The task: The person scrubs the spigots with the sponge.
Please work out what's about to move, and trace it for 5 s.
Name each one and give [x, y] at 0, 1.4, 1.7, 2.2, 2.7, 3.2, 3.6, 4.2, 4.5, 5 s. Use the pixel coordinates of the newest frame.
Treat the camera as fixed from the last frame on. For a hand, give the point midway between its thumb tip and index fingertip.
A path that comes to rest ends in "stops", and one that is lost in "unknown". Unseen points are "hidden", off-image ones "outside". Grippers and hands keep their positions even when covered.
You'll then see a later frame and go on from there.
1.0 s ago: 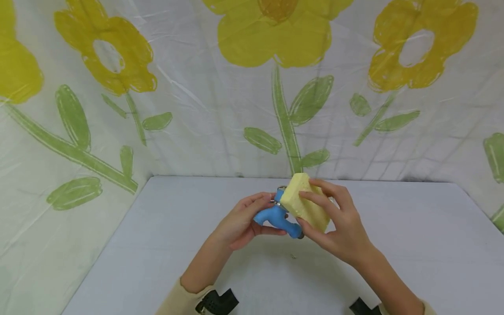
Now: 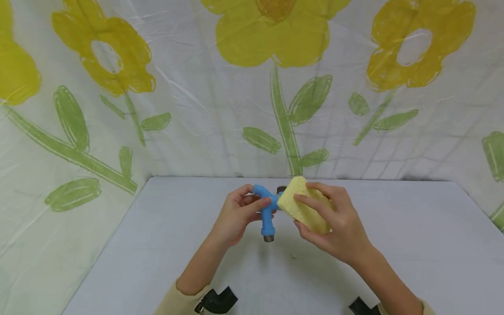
blue spigot: [269, 207] [268, 214] [269, 216] [268, 226] [268, 225] [267, 224] [266, 221] [265, 206] [263, 202] [263, 202]
yellow sponge: [304, 206] [304, 213] [303, 217] [304, 228] [305, 230] [308, 230] [309, 229] [310, 210] [314, 203] [308, 197]
left hand: [265, 199] [267, 212] [264, 214] [257, 223] [258, 223] [258, 223] [257, 221] [259, 203] [257, 195] [253, 192]
right hand: [295, 210] [291, 219] [290, 222] [294, 222] [294, 216] [295, 215] [299, 212] [302, 207] [307, 199] [304, 198]

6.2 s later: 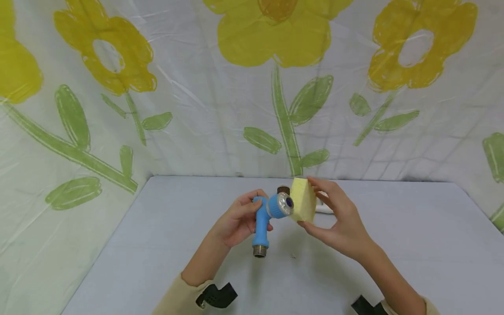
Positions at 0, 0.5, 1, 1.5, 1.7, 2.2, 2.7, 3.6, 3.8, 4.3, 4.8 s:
blue spigot: [265, 214] [276, 219] [277, 220] [278, 217] [279, 216] [279, 208] [279, 200] [283, 202] [284, 199] [285, 200] [288, 203]
yellow sponge: [303, 200] [305, 202] [311, 201] [315, 199] [316, 196] [318, 194] [319, 192] [322, 191] [322, 192] [321, 192] [326, 191]
left hand: [262, 203] [275, 208] [276, 209] [275, 206] [275, 205] [269, 202] [270, 205] [278, 213] [277, 211] [278, 213] [282, 212]
right hand: [302, 202] [307, 200] [314, 198] [319, 196] [321, 194] [323, 191] [326, 191] [331, 186] [329, 187] [328, 188] [331, 185]

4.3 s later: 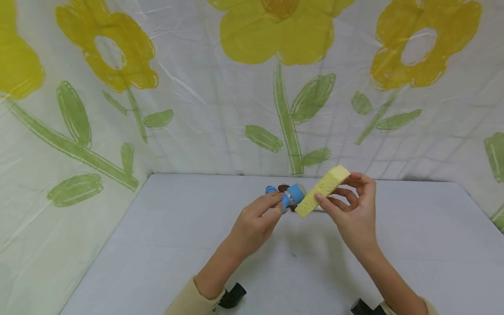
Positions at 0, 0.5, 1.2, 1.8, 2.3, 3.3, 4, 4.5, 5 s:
blue spigot: [287, 199] [289, 201] [286, 205] [279, 198] [284, 204] [254, 193] [248, 196] [241, 194] [242, 199]
yellow sponge: [322, 191] [327, 190] [317, 203] [310, 204] [318, 201] [334, 201] [362, 205] [376, 210] [382, 214]
left hand: [279, 211] [284, 210] [278, 205] [270, 196] [275, 202] [245, 182] [247, 196] [245, 199] [241, 202]
right hand: [329, 187] [332, 183] [313, 188] [311, 196] [315, 188] [330, 189] [355, 195] [370, 199] [377, 201]

